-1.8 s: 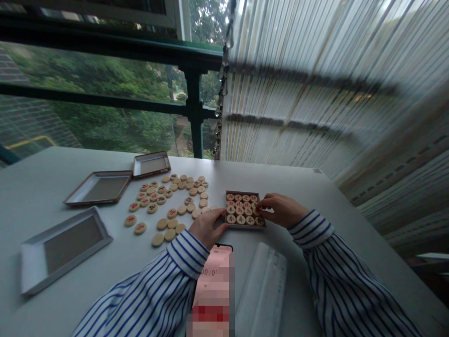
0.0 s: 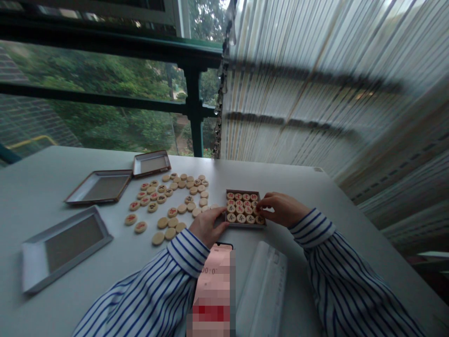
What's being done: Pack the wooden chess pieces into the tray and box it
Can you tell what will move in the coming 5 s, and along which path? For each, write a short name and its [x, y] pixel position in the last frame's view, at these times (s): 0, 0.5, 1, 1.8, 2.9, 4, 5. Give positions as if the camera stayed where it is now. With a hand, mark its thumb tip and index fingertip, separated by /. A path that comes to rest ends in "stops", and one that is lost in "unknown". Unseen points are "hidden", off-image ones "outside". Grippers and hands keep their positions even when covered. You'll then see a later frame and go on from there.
right hand: [259, 212]/[257, 210] [259, 211]/[257, 211] [259, 211]/[256, 210] [268, 217]/[262, 215] [265, 221]/[262, 219] [262, 210]/[259, 208] [260, 211]/[257, 211]

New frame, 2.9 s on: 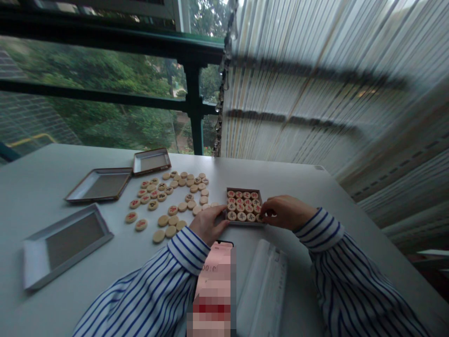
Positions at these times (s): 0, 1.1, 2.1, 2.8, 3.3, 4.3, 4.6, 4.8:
left hand: [226, 221]/[229, 207] [227, 221]/[229, 207] [227, 221]/[229, 207] [227, 221]/[229, 207] [227, 215]/[228, 214] [207, 206]/[209, 201] [161, 192]/[164, 187] [142, 194]/[145, 190]
right hand: [265, 219]/[263, 218] [263, 208]/[260, 206] [261, 209]/[257, 210] [265, 203]/[259, 202] [261, 198]/[257, 198] [246, 205]/[242, 204] [235, 203]/[230, 200] [220, 200]/[214, 199]

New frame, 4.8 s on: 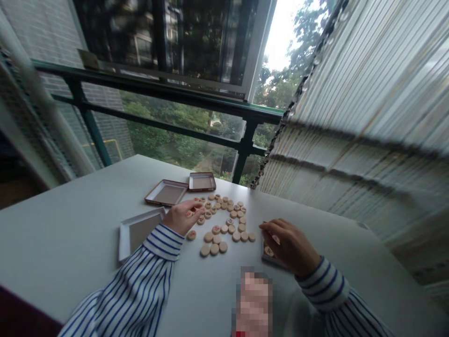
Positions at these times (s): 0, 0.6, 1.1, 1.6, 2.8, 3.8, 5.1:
round wooden chess piece with red character: [196, 213] [196, 213] [196, 212] [196, 212] [200, 208] [222, 225] [274, 231]
left hand: [203, 210]/[203, 207] [195, 215]/[198, 209] [196, 213]/[197, 211] [197, 215]/[198, 211] [201, 211]/[203, 202] [222, 227]/[226, 217] [274, 236]/[278, 224]
right hand: [266, 232]/[259, 230] [225, 216]/[221, 216] [220, 220]/[216, 220] [220, 220]/[216, 220] [223, 225]/[219, 222] [246, 264]/[240, 257] [304, 234]/[295, 228]

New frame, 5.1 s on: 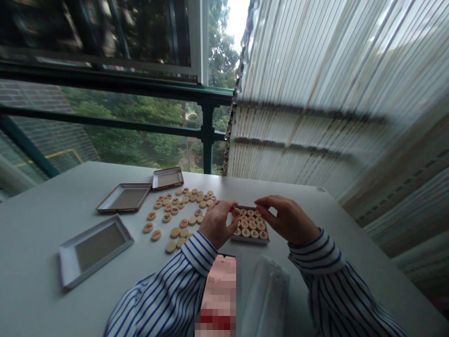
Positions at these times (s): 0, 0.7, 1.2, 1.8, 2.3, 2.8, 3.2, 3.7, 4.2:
round wooden chess piece with red character: [236, 213] [235, 215] [235, 217] [235, 217] [236, 216] [235, 214] [235, 213] [249, 206] [258, 210]
left hand: [236, 217]/[238, 205] [235, 222]/[236, 213] [235, 222]/[235, 213] [235, 220]/[233, 216] [236, 218]/[236, 215] [236, 217]/[234, 214] [234, 216]/[234, 214] [234, 224]/[233, 218] [233, 229]/[233, 220]
right hand: [260, 208]/[254, 205] [239, 218]/[236, 217] [241, 218]/[237, 217] [240, 218]/[236, 218] [241, 218]/[237, 217] [238, 223]/[234, 214] [239, 221]/[235, 213] [252, 211]/[249, 206] [261, 212]/[257, 208]

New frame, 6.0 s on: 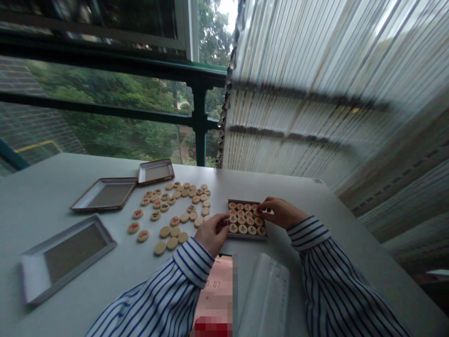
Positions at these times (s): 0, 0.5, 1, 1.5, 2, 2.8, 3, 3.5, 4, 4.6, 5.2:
left hand: [228, 228]/[231, 217] [228, 227]/[231, 217] [229, 228]/[231, 217] [228, 228]/[231, 217] [227, 222]/[229, 215] [230, 222]/[231, 216] [228, 220]/[230, 215] [222, 214]/[223, 207] [184, 192]/[182, 186] [140, 191]/[140, 186] [151, 213]/[151, 206]
right hand: [257, 214]/[255, 213] [259, 215]/[255, 212] [259, 214]/[254, 212] [259, 214]/[256, 212] [262, 204]/[259, 206] [261, 203]/[258, 203] [262, 203]/[258, 202] [264, 200]/[258, 198] [261, 199]/[255, 196] [244, 201]/[240, 197] [205, 182]/[199, 179]

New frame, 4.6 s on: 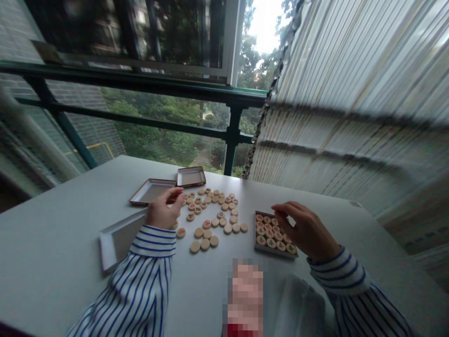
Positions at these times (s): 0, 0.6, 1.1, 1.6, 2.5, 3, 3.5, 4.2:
round wooden chess piece with black character: [190, 216] [190, 216] [190, 216] [190, 215] [192, 213] [193, 210] [196, 208] [204, 211]
left hand: [185, 194]/[183, 190] [187, 214]/[187, 207] [192, 217]/[193, 210] [192, 217]/[193, 209] [192, 216]/[195, 206] [195, 213]/[197, 203] [199, 212]/[200, 201] [204, 214]/[206, 203]
right hand: [277, 215]/[272, 210] [243, 193]/[237, 189] [216, 210]/[211, 206] [210, 220]/[206, 216] [210, 221]/[206, 218] [212, 220]/[207, 217] [214, 217]/[209, 215] [229, 208]/[222, 206]

